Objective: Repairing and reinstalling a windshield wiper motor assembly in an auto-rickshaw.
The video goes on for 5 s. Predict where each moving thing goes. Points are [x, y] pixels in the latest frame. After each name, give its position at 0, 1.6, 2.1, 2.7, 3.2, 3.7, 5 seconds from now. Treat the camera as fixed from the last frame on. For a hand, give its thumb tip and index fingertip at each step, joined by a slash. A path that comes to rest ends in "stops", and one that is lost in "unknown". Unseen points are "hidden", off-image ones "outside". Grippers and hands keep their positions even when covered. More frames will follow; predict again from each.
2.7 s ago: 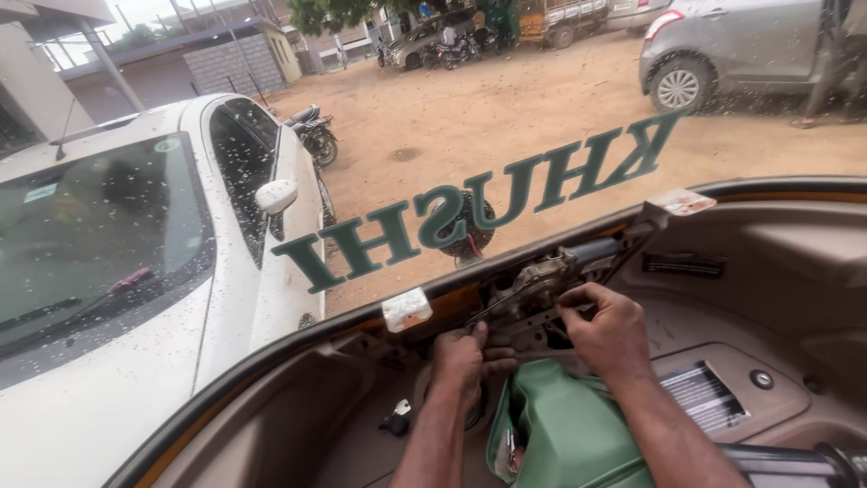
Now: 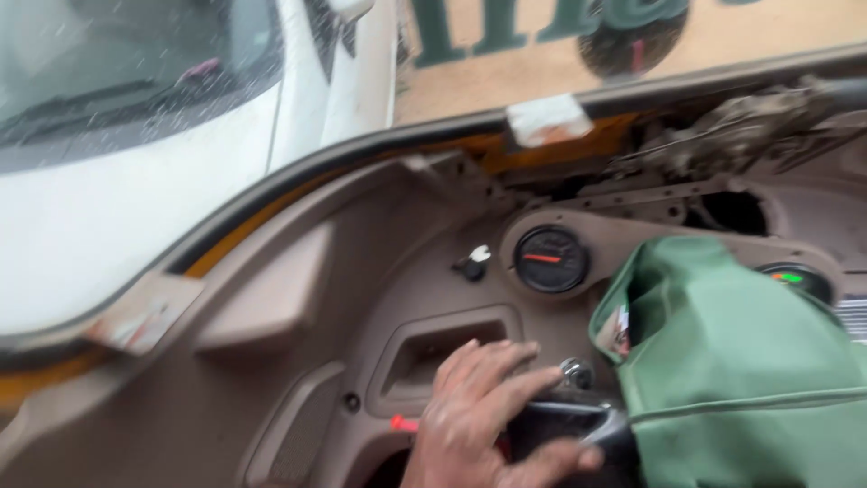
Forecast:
small silver spanner: hidden hidden hidden hidden outside [680, 220] [617, 208]
left hand: [588, 466]/[551, 377] [593, 458]/[589, 438] [606, 434]/[617, 426] [710, 399]/[701, 370] [637, 213]/[620, 197] [602, 216]/[596, 200] [590, 203]/[578, 192]

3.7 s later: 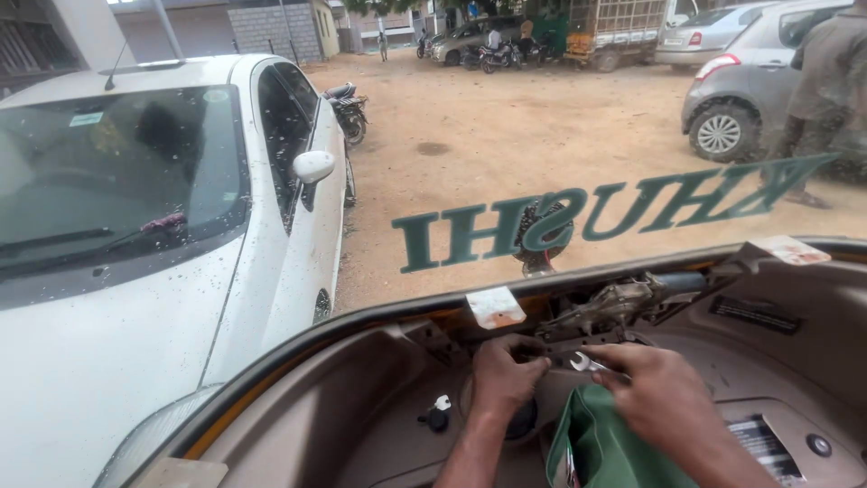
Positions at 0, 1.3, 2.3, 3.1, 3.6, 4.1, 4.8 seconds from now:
small silver spanner: [600, 367] [555, 351] [574, 352] [569, 348] [565, 345] [563, 346] hidden
left hand: [546, 359]/[539, 345] [536, 349]/[525, 338] [543, 351]/[529, 350] [527, 348]/[520, 357] [539, 354]/[509, 358] [547, 353]/[517, 349] [530, 352]/[521, 357]
right hand: [596, 378]/[585, 349] [575, 359]/[555, 345] [606, 363]/[610, 359] [519, 373]/[499, 343] [598, 365]/[601, 364] [600, 365]/[587, 348] [521, 364]/[526, 363]

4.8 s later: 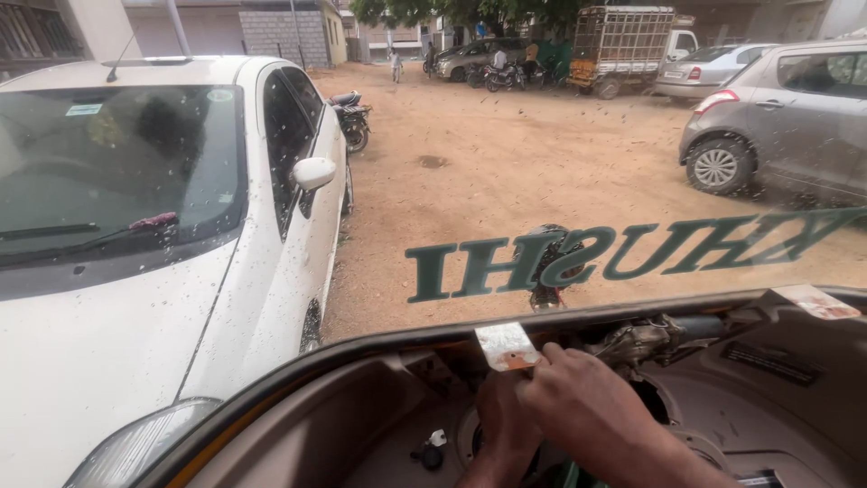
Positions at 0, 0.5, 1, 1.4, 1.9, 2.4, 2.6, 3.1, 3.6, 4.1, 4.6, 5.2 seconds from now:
small silver spanner: hidden hidden hidden hidden [592, 392] [581, 389] [597, 386] [590, 368] [591, 388] [598, 380] [591, 383] [594, 387]
left hand: [551, 387]/[541, 391] [551, 379]/[541, 377] [546, 376]/[538, 381] [569, 382]/[548, 376] [577, 395]/[546, 372] [582, 402]/[553, 401] [580, 393]/[552, 391] [586, 387]/[562, 388] [583, 388]/[562, 391] [575, 386]/[558, 389] [581, 393]/[558, 388] [574, 384]/[562, 378]
right hand: [549, 406]/[554, 405] [536, 402]/[518, 387] [522, 411]/[502, 385] [582, 389]/[560, 363] [632, 404]/[625, 399] [633, 422]/[613, 409] [638, 408]/[626, 380] [622, 399]/[607, 370] [639, 412]/[618, 400] [651, 405]/[628, 372] [646, 418]/[619, 392] [610, 402]/[580, 367]

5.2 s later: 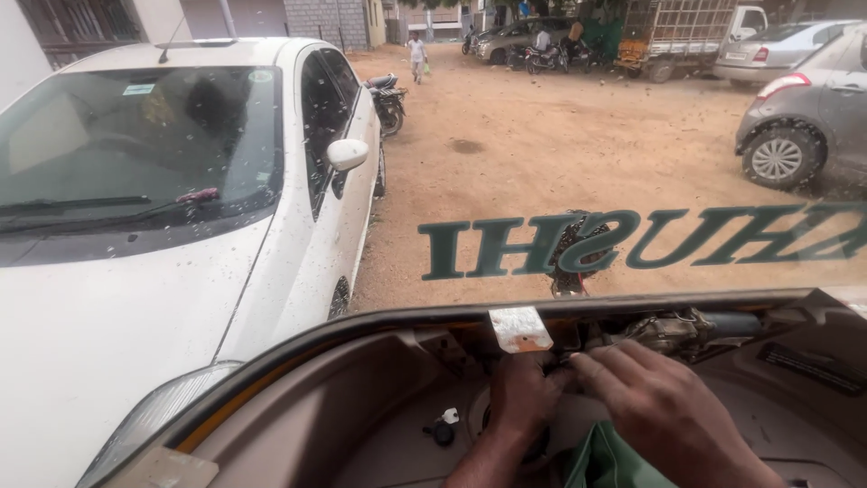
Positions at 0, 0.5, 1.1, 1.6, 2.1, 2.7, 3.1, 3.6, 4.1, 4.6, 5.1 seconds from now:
small silver spanner: [603, 378] [605, 382] [604, 379] [603, 377] [602, 372] [601, 365] [599, 380] [623, 402] [615, 401] [618, 400] [619, 388]
left hand: [580, 373]/[569, 367] [587, 381]/[567, 381] [561, 373]/[552, 375] [585, 380]/[563, 379] [575, 376]/[564, 373] [571, 373]/[558, 366] [573, 376]/[560, 364] [578, 363]/[555, 346] [590, 376]/[571, 344] [583, 348]/[563, 343] [576, 331]/[552, 320]
right hand: [612, 392]/[584, 354] [659, 410]/[627, 383] [567, 392]/[544, 364] [653, 410]/[637, 396] [627, 394]/[593, 356] [636, 384]/[625, 360] [632, 400]/[618, 384] [649, 419]/[639, 405] [644, 415]/[640, 399] [646, 413]/[646, 403] [638, 398]/[644, 383]

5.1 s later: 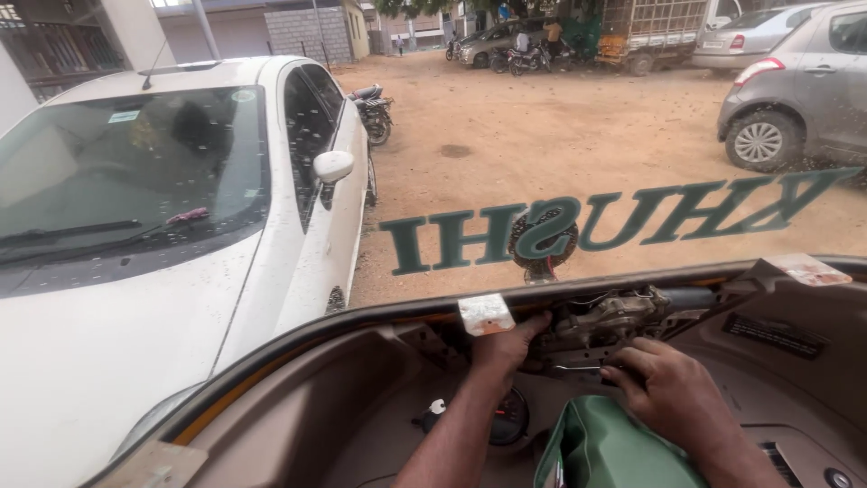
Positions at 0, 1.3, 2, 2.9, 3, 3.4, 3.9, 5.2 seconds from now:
small silver spanner: [585, 367] [576, 364] [574, 357] [569, 350] [569, 349] [578, 366] hidden hidden
left hand: [545, 317]/[525, 309] [544, 361]/[526, 332] [545, 358]/[531, 334] [539, 353]/[533, 333] [543, 357]/[531, 334] [550, 364]/[533, 337] [540, 356]/[539, 338] [546, 337]/[542, 331]
right hand: [602, 375]/[608, 361] [631, 393]/[601, 359] [610, 375]/[607, 351] [574, 369]/[548, 340] [605, 366]/[585, 339] [627, 397]/[603, 363] [537, 367]/[517, 347] [552, 391]/[530, 361]

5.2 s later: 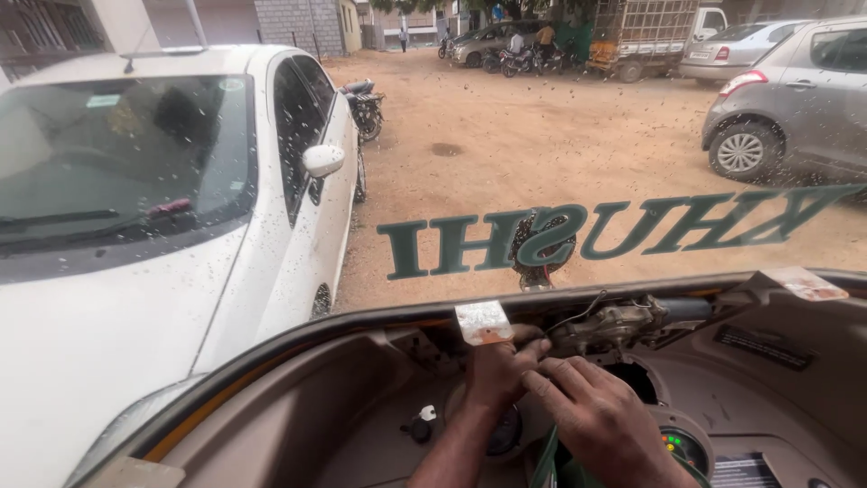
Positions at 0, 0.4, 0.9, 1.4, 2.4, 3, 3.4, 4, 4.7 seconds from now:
small silver spanner: hidden hidden hidden hidden [611, 376] [740, 384] [702, 383] [673, 366] [675, 364]
left hand: [546, 344]/[541, 337] [541, 343]/[539, 336] [540, 353]/[530, 341] [531, 357]/[537, 331] [565, 354]/[562, 319] [626, 332]/[613, 310] [600, 325]/[591, 311] [610, 337]/[599, 324] [611, 339]/[600, 327]
right hand: [555, 402]/[533, 370] [567, 388]/[541, 360] [589, 373]/[572, 350] [562, 357]/[559, 330] [653, 411]/[646, 390] [754, 358]/[721, 354] [713, 348]/[695, 353] [671, 360]/[667, 354] [672, 361]/[668, 356]

